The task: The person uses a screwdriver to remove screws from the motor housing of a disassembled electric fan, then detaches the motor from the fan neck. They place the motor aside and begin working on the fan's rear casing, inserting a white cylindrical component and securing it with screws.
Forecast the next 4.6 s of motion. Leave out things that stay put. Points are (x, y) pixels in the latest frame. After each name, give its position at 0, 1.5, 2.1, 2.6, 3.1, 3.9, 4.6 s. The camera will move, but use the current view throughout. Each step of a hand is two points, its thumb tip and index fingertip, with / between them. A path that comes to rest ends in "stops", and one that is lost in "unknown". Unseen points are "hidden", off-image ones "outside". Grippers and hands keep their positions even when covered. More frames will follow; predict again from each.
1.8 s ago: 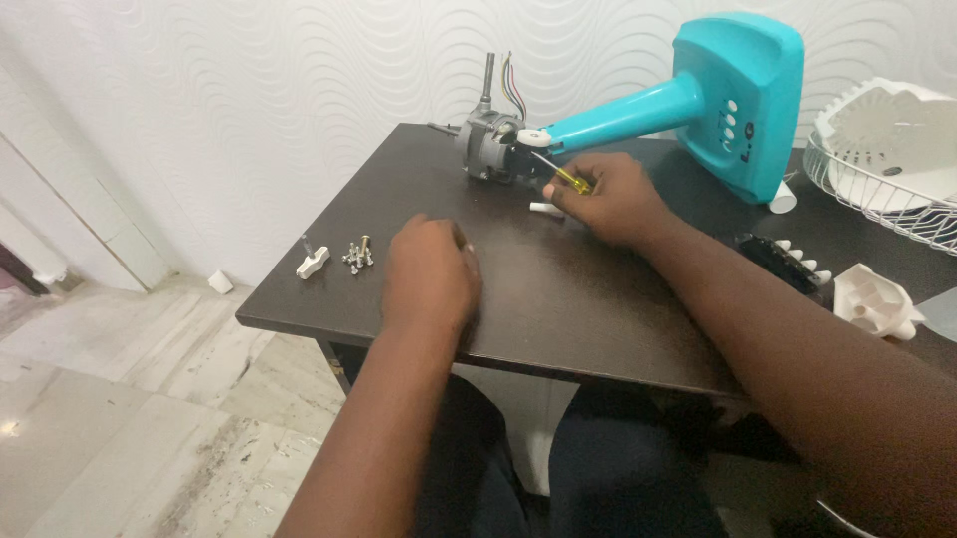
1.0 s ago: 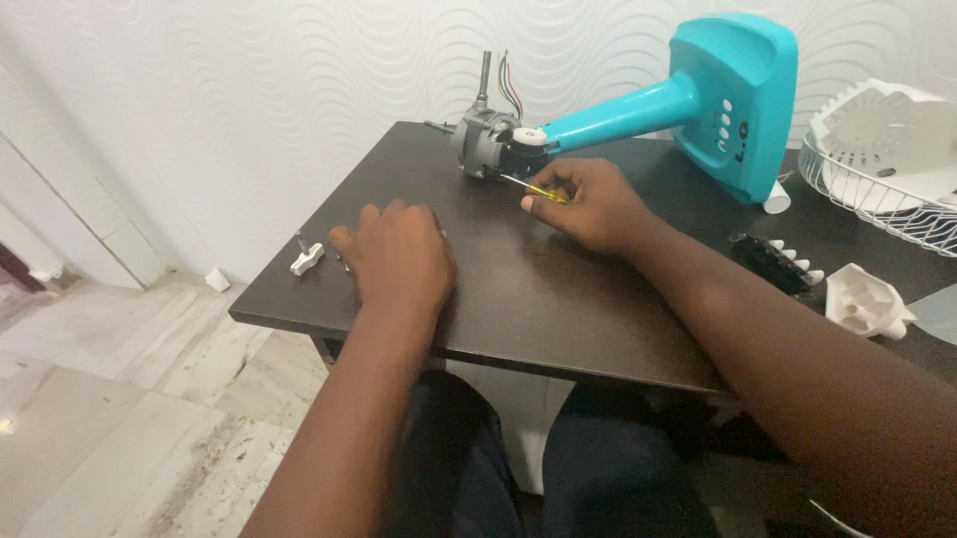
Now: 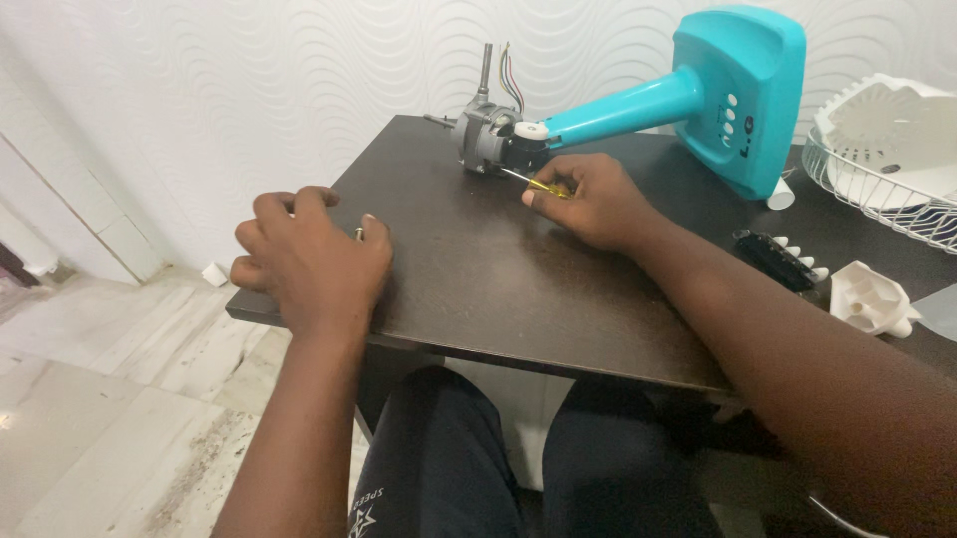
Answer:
yellow-handled screwdriver: (538, 185) (533, 184) (536, 183) (565, 156) (561, 162) stops
small white plastic link piece: hidden (327, 232) hidden hidden (338, 216) stops
left hand: (369, 231)/(331, 212) (304, 231)/(305, 203) (340, 206)/(332, 195) (375, 162)/(361, 153) (520, 177)/(502, 112) (530, 175)/(503, 124) (533, 173)/(504, 125)
right hand: (529, 201)/(539, 197) (525, 198)/(534, 190) (524, 196)/(534, 189) (553, 167)/(569, 159) (567, 174)/(572, 164) (568, 176)/(570, 171) (569, 179)/(572, 172)

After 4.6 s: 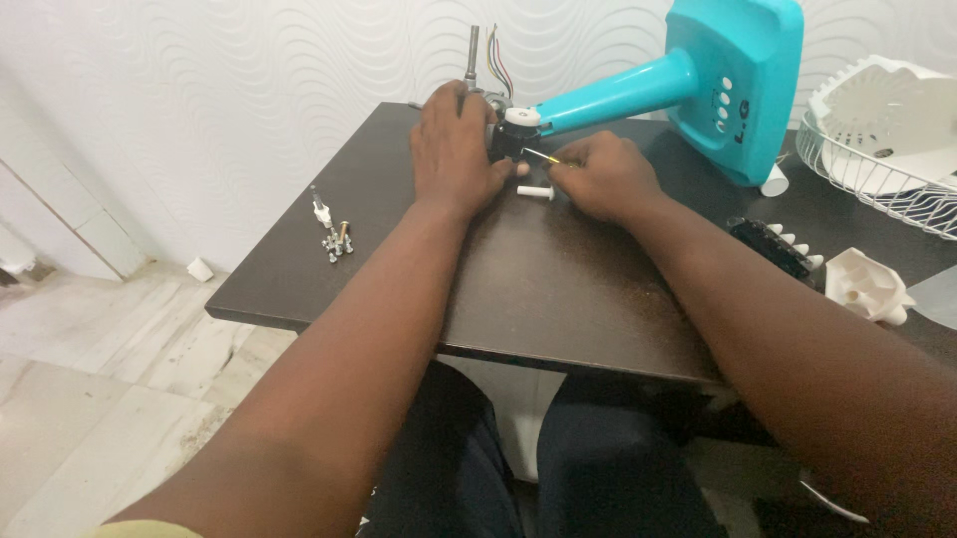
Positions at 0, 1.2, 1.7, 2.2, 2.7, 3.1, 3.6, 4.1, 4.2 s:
yellow-handled screwdriver: (552, 160) (573, 127) (575, 121) (579, 119) (570, 137) (568, 151) (561, 163) (574, 154) (568, 151)
left hand: (519, 167)/(488, 118) (519, 172)/(498, 124) (527, 147)/(506, 101) (532, 134)/(504, 106) (487, 115)/(459, 95) (488, 114)/(446, 99) (491, 120)/(455, 106) (491, 127)/(446, 103) (490, 127)/(444, 104)
right hand: (555, 172)/(558, 165) (539, 156)/(555, 126) (549, 124)/(540, 137) (557, 124)/(552, 148) (558, 171)/(556, 163) (572, 171)/(573, 167) (572, 160)/(565, 147) (564, 172)/(562, 159) (559, 173)/(556, 156)

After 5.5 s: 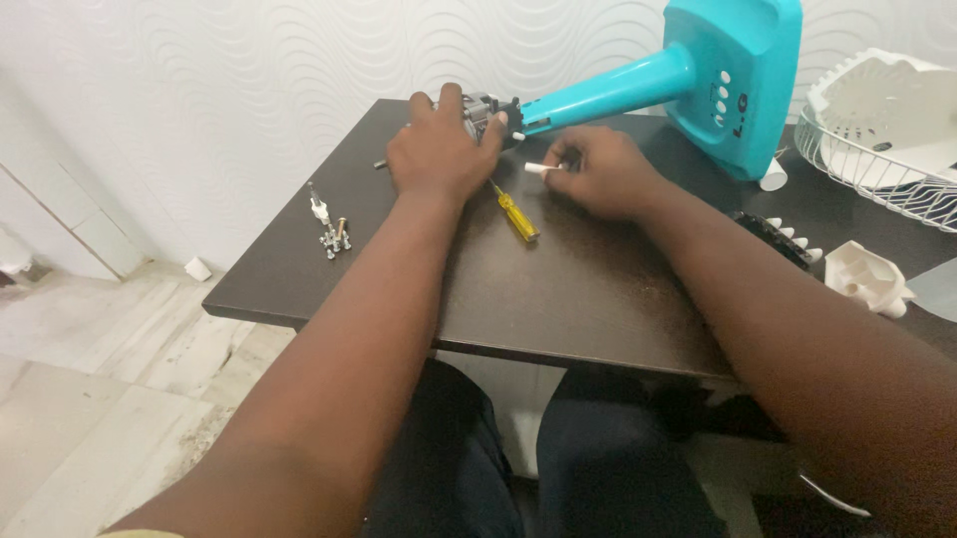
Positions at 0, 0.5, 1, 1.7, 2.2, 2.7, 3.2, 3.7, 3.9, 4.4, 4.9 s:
grey metal fan motor: (471, 123) (490, 133) (492, 132) (493, 128) (495, 128) (493, 128) (488, 132) (490, 146) stops
slim white plastic knob pin: (541, 169) (561, 146) (551, 145) (554, 151) (551, 164) (562, 146) (553, 145) (552, 147) (552, 146) stops
left hand: (498, 120)/(451, 98) (526, 132)/(474, 107) (529, 133)/(476, 105) (529, 129)/(474, 106) (532, 128)/(479, 105) (530, 129)/(475, 105) (525, 136)/(474, 102) (537, 89)/(475, 91) (529, 70)/(497, 100) (512, 96)/(505, 124) (508, 103)/(514, 113)
right hand: (548, 180)/(554, 169) (561, 152)/(574, 146) (554, 146)/(573, 156) (549, 164)/(574, 135) (556, 175)/(569, 163) (567, 154)/(576, 145) (546, 154)/(564, 144) (543, 157)/(559, 147) (543, 156)/(558, 146) (545, 154)/(559, 135) (549, 142)/(569, 138)

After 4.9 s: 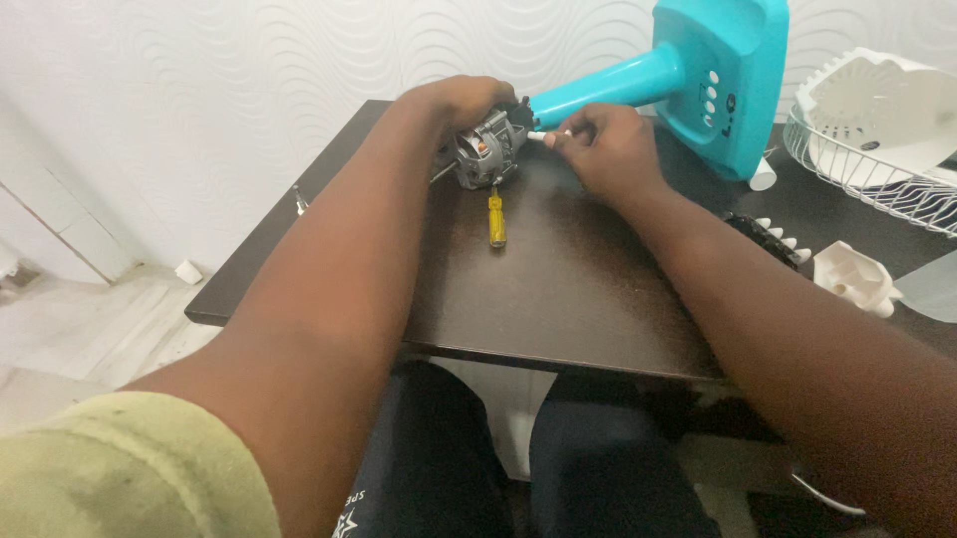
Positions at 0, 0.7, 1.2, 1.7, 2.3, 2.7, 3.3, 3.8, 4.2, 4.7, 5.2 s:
right hand: (547, 140)/(567, 135) (549, 139)/(566, 141) (549, 154)/(570, 131) (553, 149)/(571, 140) (561, 148)/(570, 129) (566, 132)/(575, 118) (554, 136)/(588, 80) (564, 151)/(589, 75) (551, 138)/(581, 83) (563, 149)/(575, 92) (561, 137)/(578, 99)

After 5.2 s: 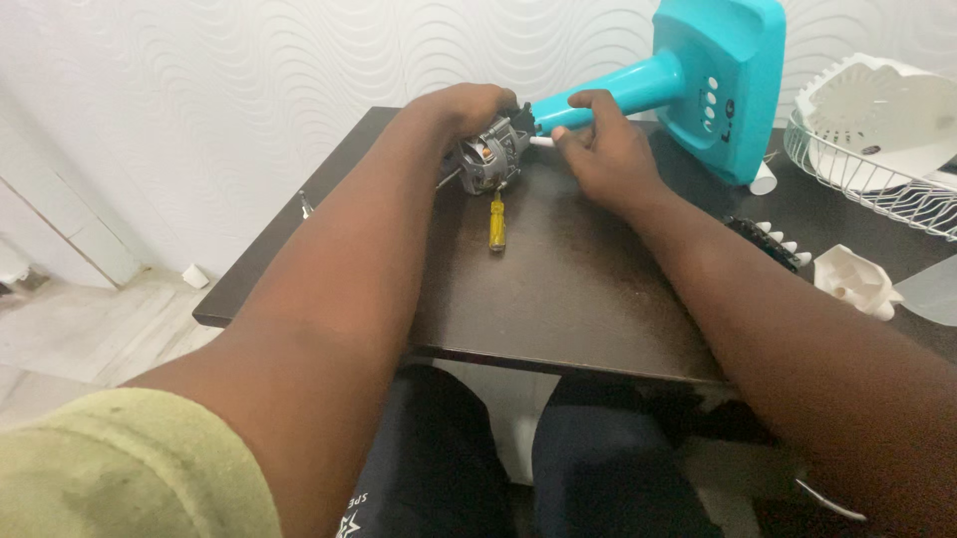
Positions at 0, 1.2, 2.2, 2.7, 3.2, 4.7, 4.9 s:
grey metal fan motor: (492, 154) (492, 154) (493, 153) (488, 151) (488, 147) (418, 128) (410, 120)
slim white plastic knob pin: (546, 142) (551, 142) (551, 143) (543, 130) (538, 116) (471, 124) (467, 122)
left hand: (503, 109)/(508, 118) (506, 108)/(518, 117) (517, 104)/(507, 130) (497, 82)/(485, 116) (477, 99)/(476, 99) (405, 32)/(392, 51) (486, 50)/(482, 42)
right hand: (559, 141)/(576, 103) (558, 153)/(566, 100) (558, 147)/(564, 114) (564, 131)/(569, 122) (557, 137)/(566, 124) (551, 135)/(560, 134) (553, 128)/(559, 127)

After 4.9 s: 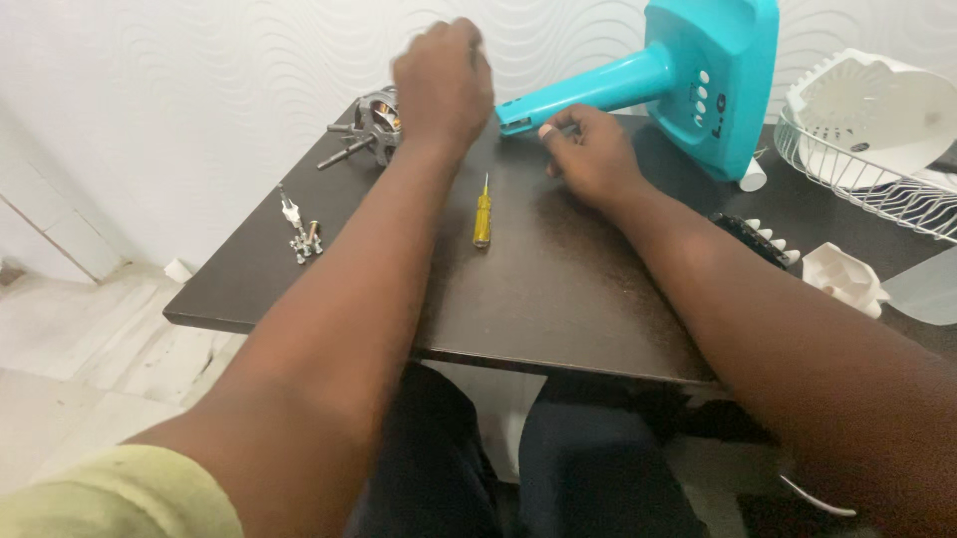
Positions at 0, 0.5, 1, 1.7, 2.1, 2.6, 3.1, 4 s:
turquoise fan base with neck: (676, 76) (676, 76) (676, 76) (676, 76) (676, 76) (675, 72) (674, 75) (591, 91)
left hand: (476, 53)/(472, 45) (524, 132)/(529, 115) (520, 137)/(526, 119) (523, 131)/(525, 118) (523, 131)/(525, 120) (522, 133)/(525, 124) (518, 138)/(523, 127) (547, 61)/(571, 84)
right hand: (543, 132)/(550, 131) (558, 118)/(562, 116) (564, 115)/(566, 110) (564, 116)/(566, 109) (594, 93)/(596, 62) (682, 70)/outside (693, 79)/(791, 4) (594, 64)/(594, 70)

